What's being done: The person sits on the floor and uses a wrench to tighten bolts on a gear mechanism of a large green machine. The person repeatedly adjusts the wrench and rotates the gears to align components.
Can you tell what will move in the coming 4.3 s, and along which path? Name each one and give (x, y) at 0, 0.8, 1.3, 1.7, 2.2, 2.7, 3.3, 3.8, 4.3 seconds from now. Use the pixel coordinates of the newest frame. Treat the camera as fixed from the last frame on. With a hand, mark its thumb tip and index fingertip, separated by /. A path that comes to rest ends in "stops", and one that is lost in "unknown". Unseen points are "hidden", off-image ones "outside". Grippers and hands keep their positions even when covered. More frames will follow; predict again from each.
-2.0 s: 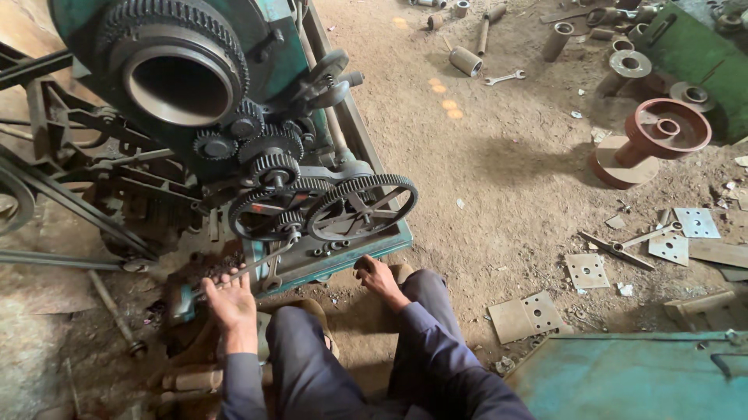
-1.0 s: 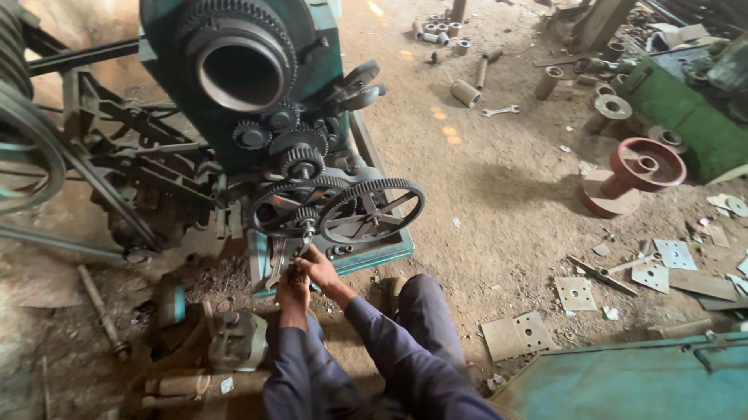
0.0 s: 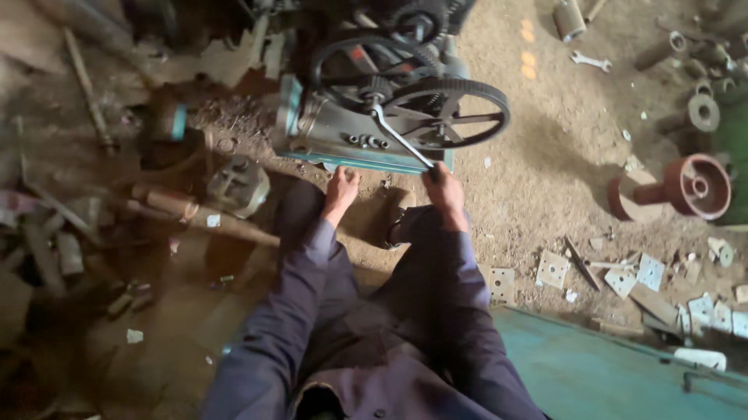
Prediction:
long steel ring wrench: (407, 145) (379, 88) (277, 93) (300, 119) (375, 138) (394, 145) (424, 139) (418, 105) (351, 89)
left hand: (358, 170)/(347, 165) (389, 172)/(381, 167) (364, 141)/(362, 124) (323, 132)/(310, 110) (376, 155)/(363, 134) (389, 156)/(396, 137) (394, 169)/(400, 162) (383, 155)/(382, 147) (387, 130)/(375, 104)
right hand: (423, 172)/(433, 171) (412, 62)/(419, 63) (198, 105)/(196, 79) (230, 147)/(225, 119) (317, 156)/(318, 146) (427, 176)/(410, 171) (488, 181)/(482, 173) (450, 120)/(466, 96) (323, 88)/(321, 50)

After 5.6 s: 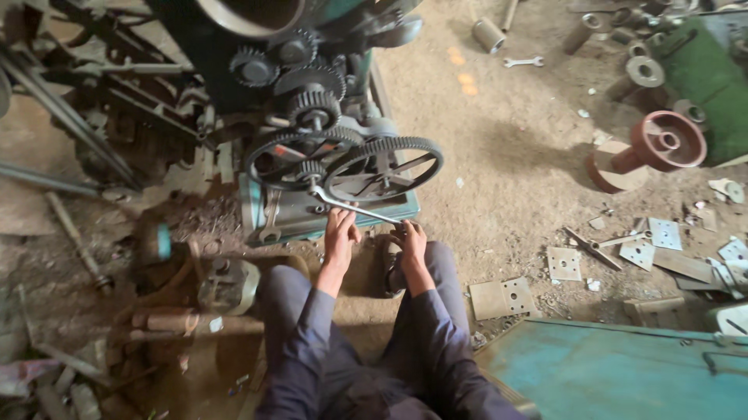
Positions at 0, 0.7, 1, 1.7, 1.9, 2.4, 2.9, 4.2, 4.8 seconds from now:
long steel ring wrench: (360, 211) (378, 190) (292, 201) (237, 217) (286, 237) (359, 243) (372, 241) (412, 237) (409, 237)
small steel hex nut: (316, 189) (316, 189) (316, 189) (316, 189) (316, 189) (316, 189) (316, 189) (298, 189) (303, 188)
left hand: (352, 214)/(349, 209) (373, 241)/(366, 232) (348, 220)/(337, 209) (294, 217)/(281, 210) (304, 224)/(295, 229) (375, 248)/(367, 252) (385, 249)/(371, 235) (290, 192)/(306, 200) (294, 189)/(310, 200)
right hand: (408, 220)/(404, 219) (431, 190)/(434, 176) (295, 214)/(285, 177) (325, 264)/(321, 221) (373, 242)/(376, 227) (367, 240)/(363, 231) (366, 247)/(358, 240) (418, 219)/(411, 224) (410, 220)/(406, 225)

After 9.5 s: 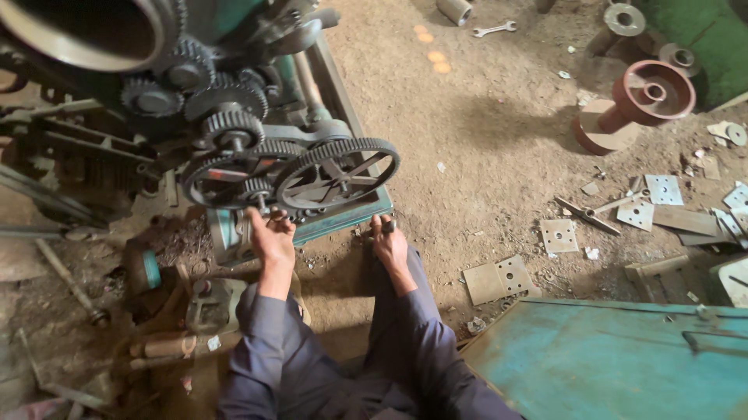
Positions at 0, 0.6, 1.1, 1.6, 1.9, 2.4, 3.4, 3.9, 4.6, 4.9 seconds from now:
left hand: (252, 211)/(274, 214) (249, 218)/(271, 218) (247, 221)/(272, 218) (247, 223)/(269, 221) (248, 220)/(270, 220) (247, 219)/(269, 217) (248, 207)/(259, 212) (247, 201)/(259, 206) stops

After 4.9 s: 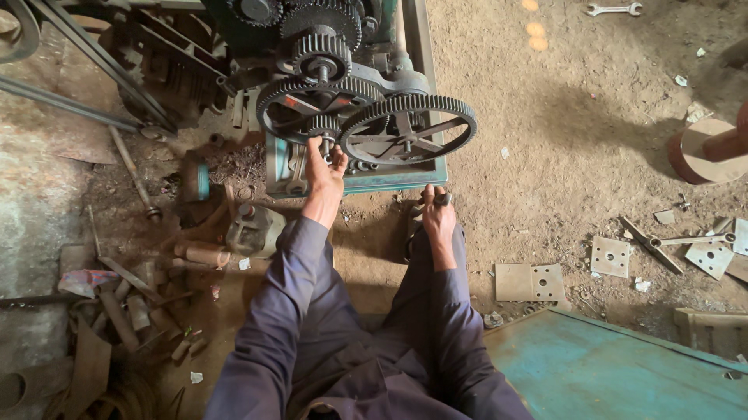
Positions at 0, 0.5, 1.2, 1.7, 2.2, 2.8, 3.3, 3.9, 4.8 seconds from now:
long steel ring wrench: (432, 203) (434, 202) (435, 209) (442, 192) (434, 191) (420, 213) (418, 220) (396, 200) (399, 201)
small steel hex nut: (328, 160) (327, 174) (320, 189) hidden hidden (322, 176) stops
left hand: (318, 136)/(324, 142) (321, 162)/(326, 165) (325, 184)/(326, 182) (336, 159)/(331, 156) (346, 164)/(342, 159) (387, 228)/(380, 212) (405, 254)/(396, 251) (396, 235)/(386, 226) (403, 238)/(396, 225)
right hand: (430, 187)/(427, 191) (430, 188)/(428, 192) (431, 191)/(428, 197) (435, 182)/(437, 187) (426, 183)/(429, 186) (434, 189)/(423, 198) (425, 198)/(423, 201) (398, 213)/(398, 212) (394, 219)/(391, 217)

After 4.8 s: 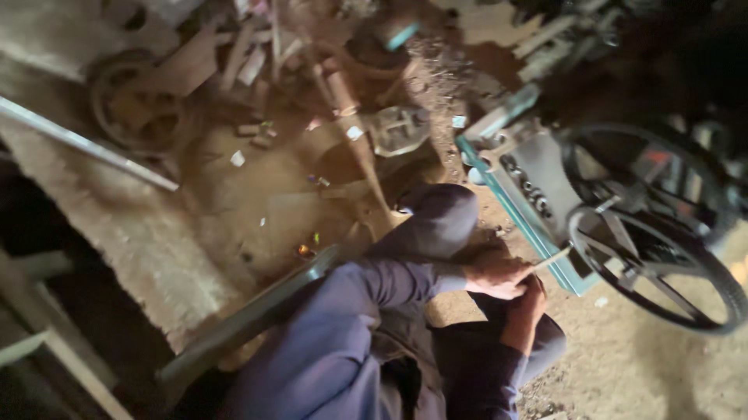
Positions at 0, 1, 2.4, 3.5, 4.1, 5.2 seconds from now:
long steel ring wrench: (549, 260) (565, 257) (612, 326) (606, 311) (575, 299) (545, 282)
left hand: (518, 288)/(523, 272) (552, 297)/(553, 286) (523, 287)/(524, 280) (514, 279)/(514, 271) (541, 296)/(539, 291) (517, 292)/(504, 289)
right hand: (523, 263)/(520, 257) (507, 244)/(502, 238) (601, 322)/(590, 315) (624, 277)/(604, 284) (571, 265)/(557, 271) (543, 270)/(536, 273)

